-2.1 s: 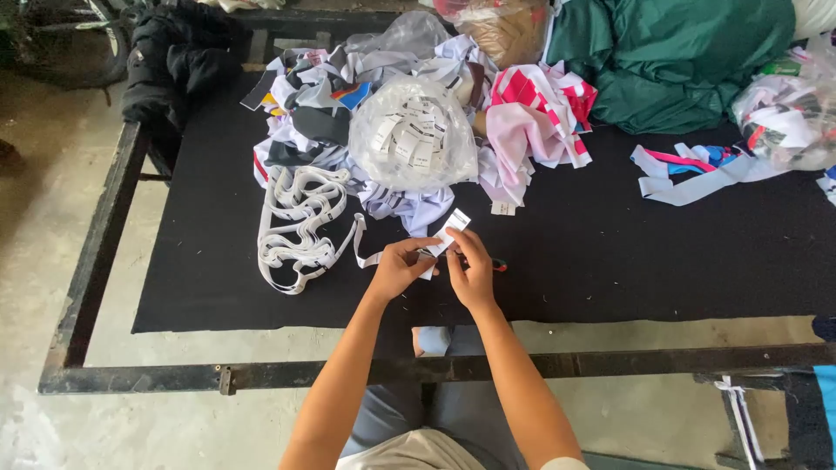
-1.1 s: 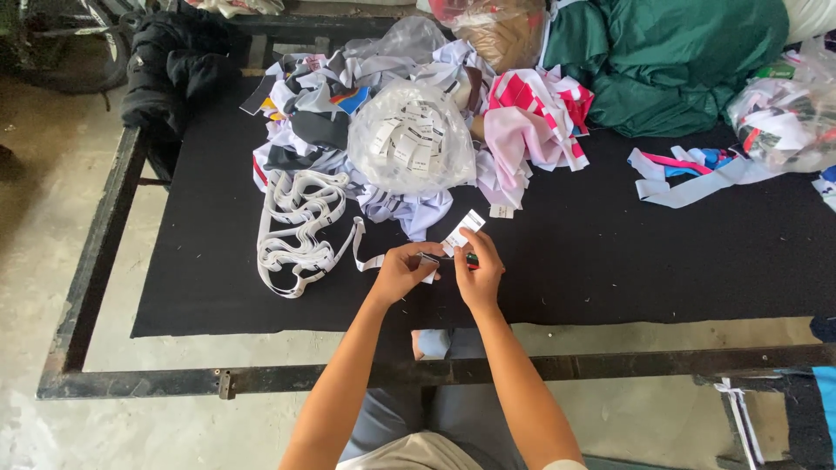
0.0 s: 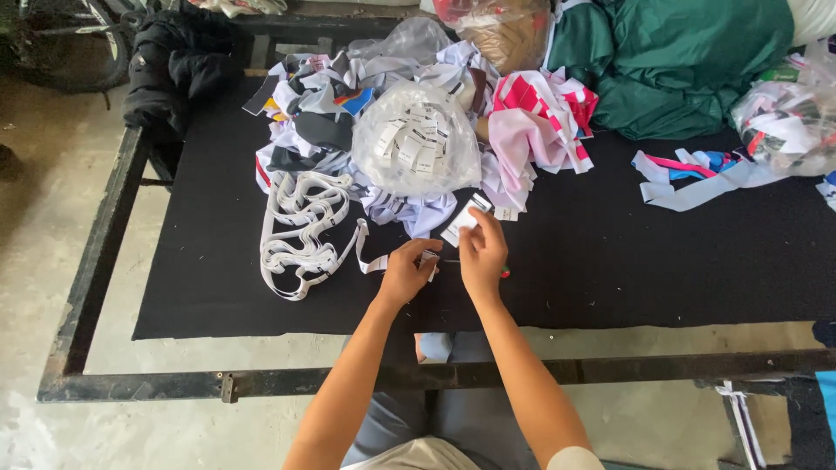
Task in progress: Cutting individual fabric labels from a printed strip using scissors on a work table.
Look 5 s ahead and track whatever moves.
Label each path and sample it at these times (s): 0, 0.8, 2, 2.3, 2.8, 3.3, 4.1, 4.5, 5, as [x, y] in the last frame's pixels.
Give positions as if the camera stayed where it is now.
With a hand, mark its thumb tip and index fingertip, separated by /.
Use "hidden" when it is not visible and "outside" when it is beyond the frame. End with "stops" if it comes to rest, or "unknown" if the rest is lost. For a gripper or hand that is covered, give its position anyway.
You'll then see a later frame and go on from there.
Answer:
cut white fabric labels: [466, 219] [422, 127] hidden hidden hidden hidden hidden hidden hidden
long white printed label strip: [372, 265] [373, 264] [377, 262] [376, 264] [376, 261] [373, 259] [370, 265] [353, 259] [360, 253]
left hand: [432, 258]/[441, 244] [429, 255]/[439, 241] [439, 260]/[416, 215] [440, 261]/[421, 217] [442, 261]/[431, 229] [434, 255]/[425, 230] [434, 254]/[426, 257] [415, 243]/[405, 255] [425, 242]/[418, 256]
right hand: [464, 228]/[469, 210] [409, 144]/[420, 128] [449, 252]/[443, 238] [450, 254]/[446, 239] [459, 246]/[458, 233] [454, 250]/[457, 237] [505, 241]/[499, 236] [514, 240]/[506, 235] [434, 264]/[434, 233]

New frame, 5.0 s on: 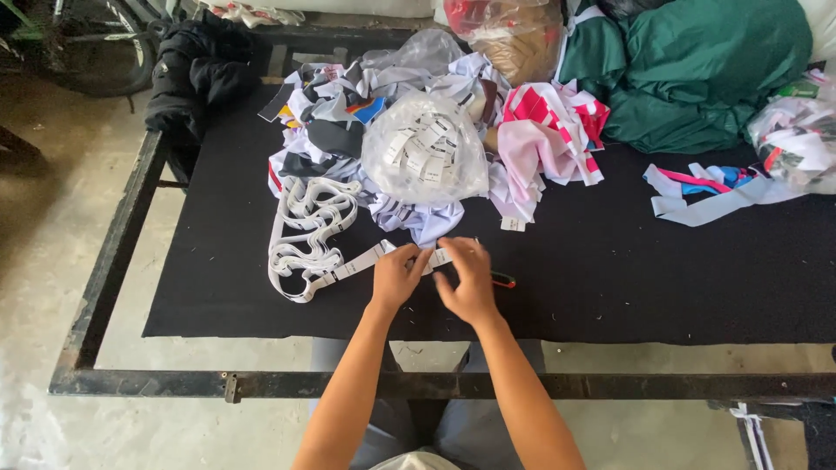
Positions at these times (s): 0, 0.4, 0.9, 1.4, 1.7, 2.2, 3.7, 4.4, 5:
long white printed label strip: [364, 260] [363, 273] [355, 280] [356, 279] [356, 280] [356, 281] [401, 263] [366, 281] [365, 280]
left hand: [429, 251]/[422, 264] [429, 250]/[427, 260] [412, 242]/[414, 255] [414, 241]/[414, 257] [411, 240]/[412, 256] [398, 235]/[404, 241] [372, 229]/[366, 215] [431, 250]/[439, 247] [433, 256]/[436, 250]
right hand: [438, 272]/[438, 242] [458, 253]/[451, 242] [504, 243]/[496, 245] [495, 249]/[513, 219] [471, 250]/[483, 225] [422, 281]/[417, 248] [471, 255]/[508, 227] [422, 282]/[427, 242] [427, 269]/[435, 237]

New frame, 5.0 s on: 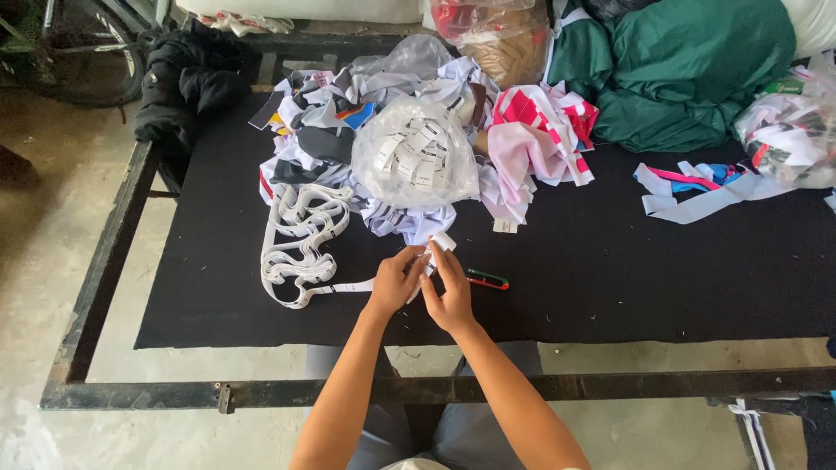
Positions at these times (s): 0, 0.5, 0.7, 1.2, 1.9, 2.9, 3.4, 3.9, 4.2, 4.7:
long white printed label strip: [358, 286] [357, 289] [357, 290] [357, 287] [390, 254] [379, 264] [385, 264] [350, 264] [361, 258] [362, 249]
left hand: [425, 261]/[429, 254] [432, 264]/[433, 264] [431, 266]/[430, 265] [427, 263]/[426, 264] [375, 238]/[373, 232] [335, 236]/[343, 231] [330, 237]/[335, 235] [411, 263]/[407, 238] [428, 277]/[430, 243] [459, 293]/[454, 255]
right hand: [420, 273]/[427, 241] [444, 259]/[453, 235] [453, 256]/[464, 233] [479, 252]/[492, 232] [494, 252]/[514, 233] [544, 255]/[574, 246] [567, 260]/[594, 251] [436, 269]/[436, 247] [427, 270]/[423, 268] [433, 269]/[433, 256]

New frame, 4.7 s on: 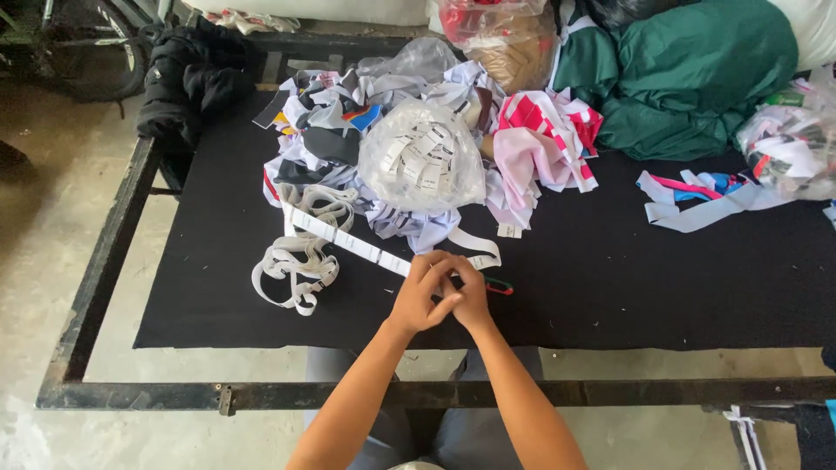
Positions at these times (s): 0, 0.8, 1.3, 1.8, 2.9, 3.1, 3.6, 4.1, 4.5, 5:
long white printed label strip: [368, 252] [384, 210] [436, 236] [433, 238] [385, 265] [377, 265] [412, 278] [357, 267] [390, 272] [362, 280]
left hand: [466, 297]/[461, 259] [428, 255]/[419, 237] [428, 257]/[420, 236] [443, 279]/[451, 274] [337, 244]/[353, 264] [322, 245]/[343, 262] [395, 258]/[394, 248] [436, 270]/[416, 262] [355, 244]/[311, 237] [460, 287]/[459, 260]
right hand: [438, 272]/[438, 259] [527, 255]/[537, 242] [594, 279]/[601, 270] [435, 281]/[432, 266] [490, 256]/[490, 258] [496, 256]/[496, 257] [520, 255]/[514, 257] [480, 256]/[478, 259] [479, 257]/[477, 260] [461, 263]/[459, 265]

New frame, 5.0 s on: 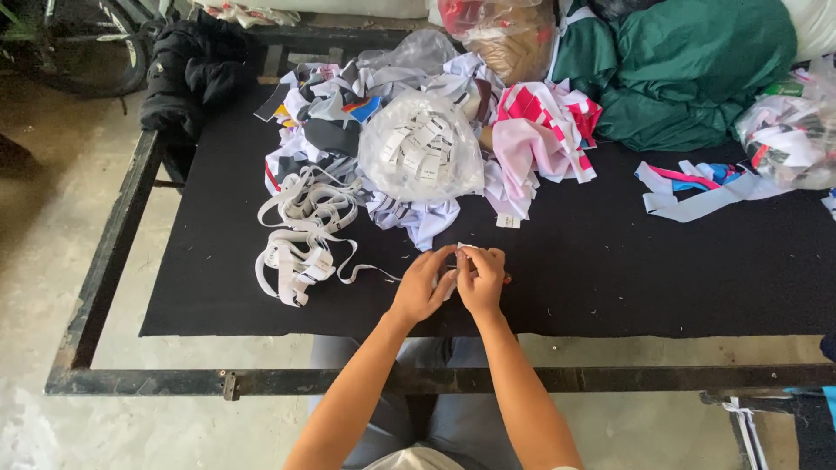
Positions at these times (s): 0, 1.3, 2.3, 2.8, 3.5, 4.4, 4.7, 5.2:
long white printed label strip: [362, 268] [390, 254] [364, 258] [360, 260] [363, 257] [364, 258] [364, 257] [370, 238]
left hand: [458, 275]/[457, 248] [355, 236]/[358, 229] [436, 262]/[440, 248] [396, 244]/[394, 228] [427, 261]/[435, 256] [453, 279]/[446, 231] [453, 279]/[437, 229] [402, 245]/[382, 219]
right hand: [459, 251]/[457, 253] [493, 243]/[489, 251] [483, 242]/[477, 233] [418, 279]/[422, 240] [438, 270]/[454, 226] [435, 275]/[451, 227] [434, 276]/[455, 226] [459, 256]/[484, 224]

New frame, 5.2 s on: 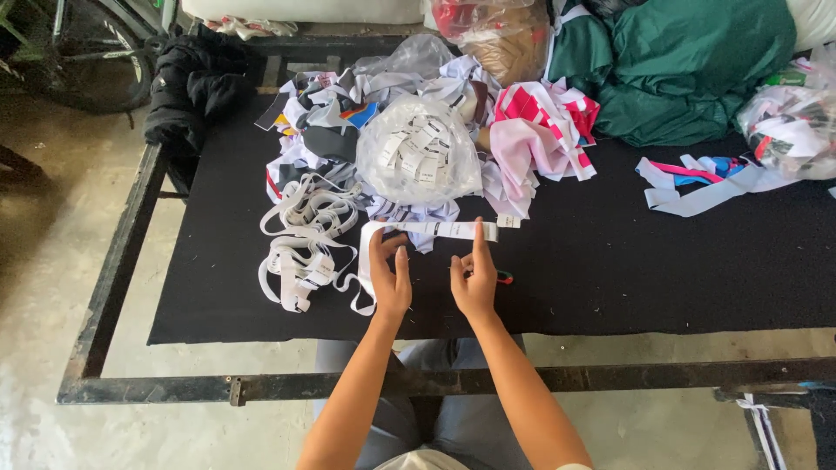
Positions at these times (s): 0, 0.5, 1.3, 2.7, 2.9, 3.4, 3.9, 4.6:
long white printed label strip: [368, 242] [360, 268] [366, 285] [372, 245] [370, 244] [392, 238] [388, 234] [379, 247]
left hand: [400, 248]/[379, 223] [415, 255]/[414, 248] [448, 280]/[443, 237] [407, 254]/[384, 223] [400, 248]/[392, 226] [375, 247]/[366, 226] [396, 250]/[380, 224] [432, 265]/[420, 225]
right hand: [458, 257]/[481, 224] [476, 251]/[483, 231] [441, 274]/[448, 227] [534, 248]/[549, 232] [536, 244]/[542, 235] [553, 250]/[562, 240] [481, 248]/[496, 231] [434, 271]/[446, 232]

